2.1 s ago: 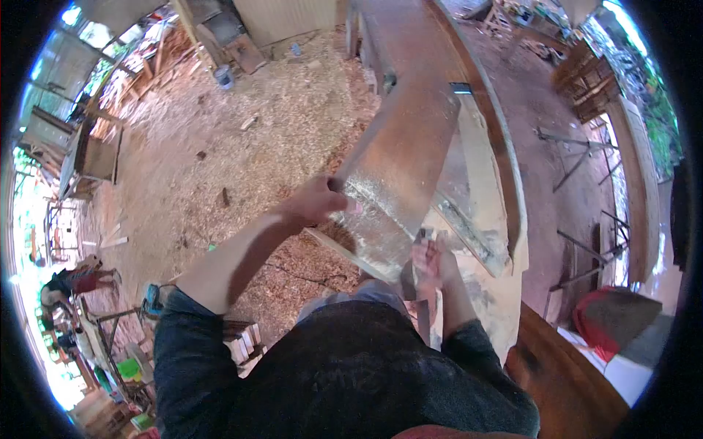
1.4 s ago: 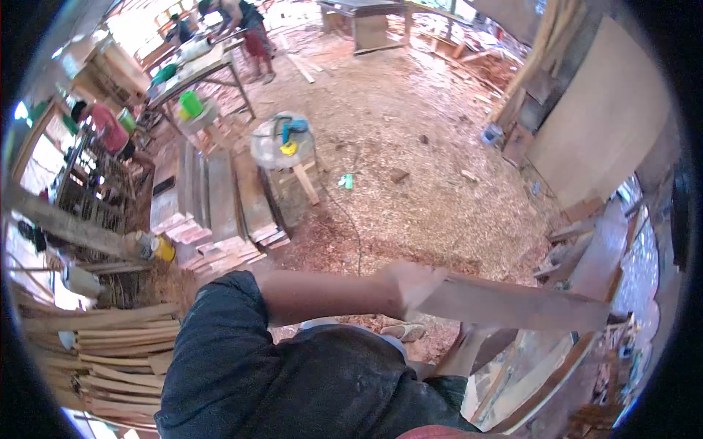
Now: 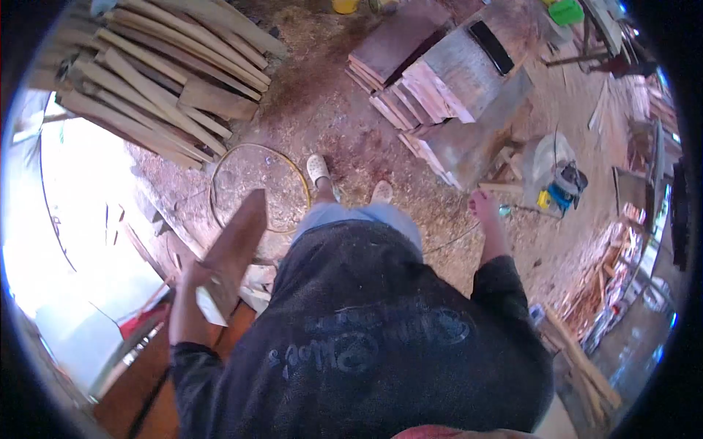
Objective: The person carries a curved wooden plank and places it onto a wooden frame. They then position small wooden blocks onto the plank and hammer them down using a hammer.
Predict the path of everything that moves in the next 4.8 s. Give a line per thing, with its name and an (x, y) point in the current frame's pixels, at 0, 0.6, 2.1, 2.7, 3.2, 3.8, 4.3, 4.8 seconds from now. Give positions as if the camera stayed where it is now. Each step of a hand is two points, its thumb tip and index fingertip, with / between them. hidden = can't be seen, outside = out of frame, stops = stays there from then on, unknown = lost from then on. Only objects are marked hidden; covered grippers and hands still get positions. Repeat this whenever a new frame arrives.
short brown wooden board: (233, 255) (257, 191) hidden hidden hidden hidden hidden hidden
left hand: (215, 277)/(207, 272) (248, 222)/(230, 226) (235, 52)/(238, 55) (210, 47)/(210, 50) outside outside outside outside
right hand: (472, 191)/(469, 197) (441, 171)/(443, 174) (371, 102)/(369, 108) (335, 47)/(335, 57) outside outside outside outside

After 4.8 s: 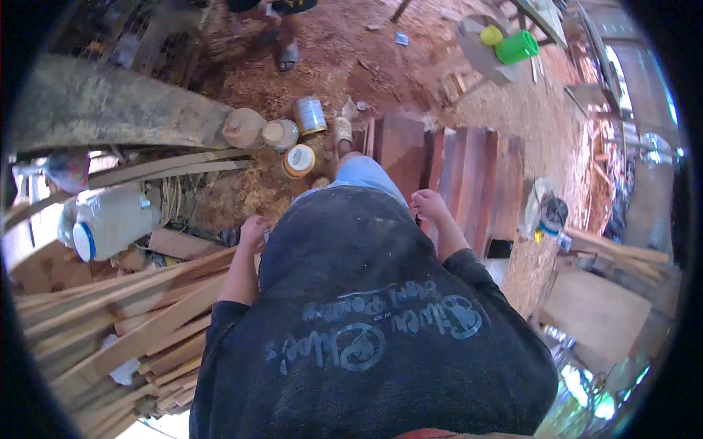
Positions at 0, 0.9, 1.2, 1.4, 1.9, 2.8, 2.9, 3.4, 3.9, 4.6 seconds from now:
left hand: (269, 227)/(268, 222) (304, 161)/(301, 157) (255, 199)/(253, 200) (256, 233)/(258, 236) (298, 267)/(295, 267) (386, 333)/(388, 327) (400, 302)/(403, 297) (380, 372)/(382, 367) (397, 301)/(396, 293) (395, 342)/(392, 335)
right hand: (414, 196)/(413, 199) (430, 193)/(428, 198) (421, 189)/(420, 183) (410, 127)/(410, 131) (323, 117)/(326, 111) unknown

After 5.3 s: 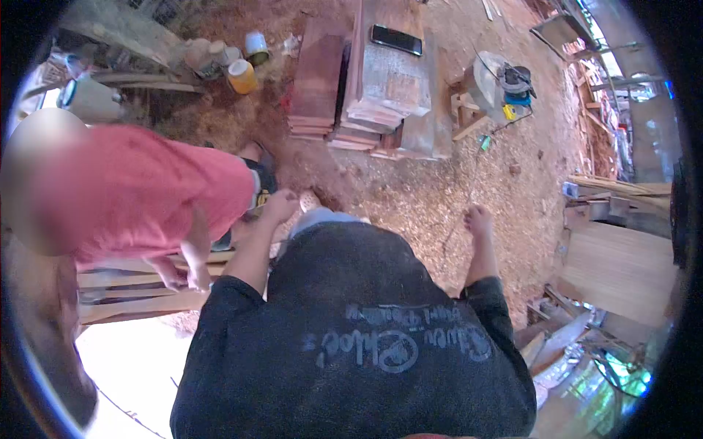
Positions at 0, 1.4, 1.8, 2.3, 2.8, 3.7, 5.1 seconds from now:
left hand: (297, 201)/(293, 198) (181, 127)/(181, 133) (163, 47)/(164, 51) (210, 26)/(209, 32) outside/(128, 8) unknown
right hand: (470, 206)/(466, 208) (259, 62)/(262, 69) (261, 36)/(262, 42) outside outside outside unknown

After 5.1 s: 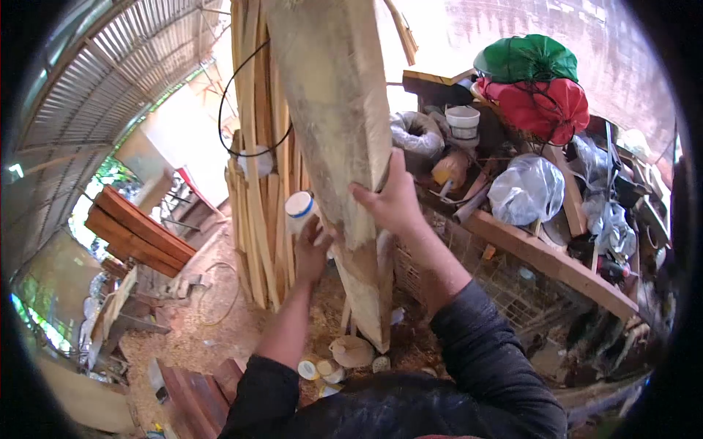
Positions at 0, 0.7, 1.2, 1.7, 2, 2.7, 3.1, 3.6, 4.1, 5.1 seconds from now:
long curved wooden plank: (330, 99) (376, 76) (443, 127) (439, 300) (528, 368) (440, 357) (291, 397) (273, 305) (201, 255) (266, 409)
left hand: (334, 233)/(314, 215) (312, 214)/(323, 198) (322, 252)/(342, 241) (353, 297)/(366, 293) (399, 358)/(410, 346) (332, 382)/(330, 351) outside/(169, 388) outside/(213, 354) (134, 403)/(177, 353) unknown
right hand: (355, 185)/(382, 154) (351, 211)/(378, 164) (377, 273)/(415, 235) (498, 397)/(542, 335) unknown

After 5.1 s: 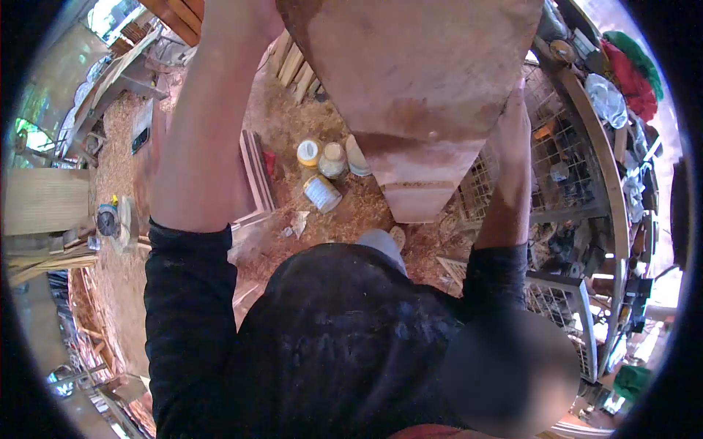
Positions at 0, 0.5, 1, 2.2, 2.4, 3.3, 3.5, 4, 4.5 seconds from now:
long curved wooden plank: (412, 55) outside (273, 7) (201, 3) (203, 4) (136, 47) (128, 61) (105, 93) (86, 106)
right hand: (513, 80)/(491, 75) (445, 168)/(440, 162) (412, 123)/(400, 135) (286, 15)/(294, 30) (288, 9)/(292, 25) (183, 16)/(191, 18) (174, 26)/(183, 28) (134, 56)/(140, 51) (104, 77)/(111, 75)

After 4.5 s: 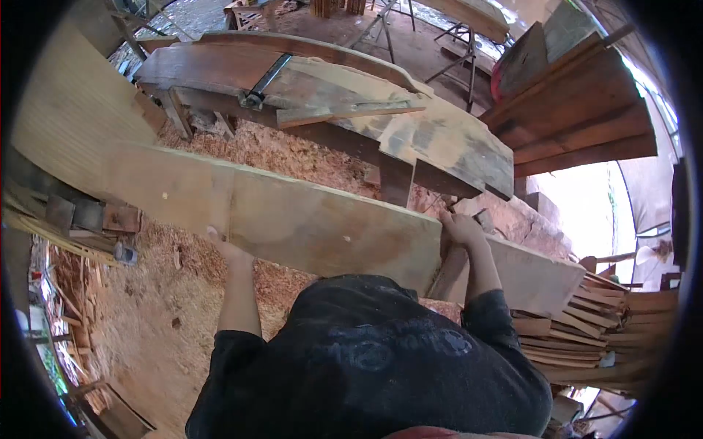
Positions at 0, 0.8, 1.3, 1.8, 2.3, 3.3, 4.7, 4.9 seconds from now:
long curved wooden plank: (324, 228) (244, 91) (252, 64) (264, 55) (295, 73) (441, 157) hidden hidden
left hand: (209, 229)/(227, 211) (173, 109)/(190, 107) (189, 76)/(200, 83) (233, 72)/(234, 66) (280, 76)/(292, 68) (400, 190)/(417, 179) (515, 289)/(510, 296) (526, 316)/(525, 318)
right hand: (443, 212)/(449, 221) (337, 93)/(349, 110) (319, 68)/(327, 78) (321, 87)/(333, 90) (265, 217)/(267, 224) (244, 302)/(243, 303) (473, 414)/(467, 413) (500, 403)/(495, 401)

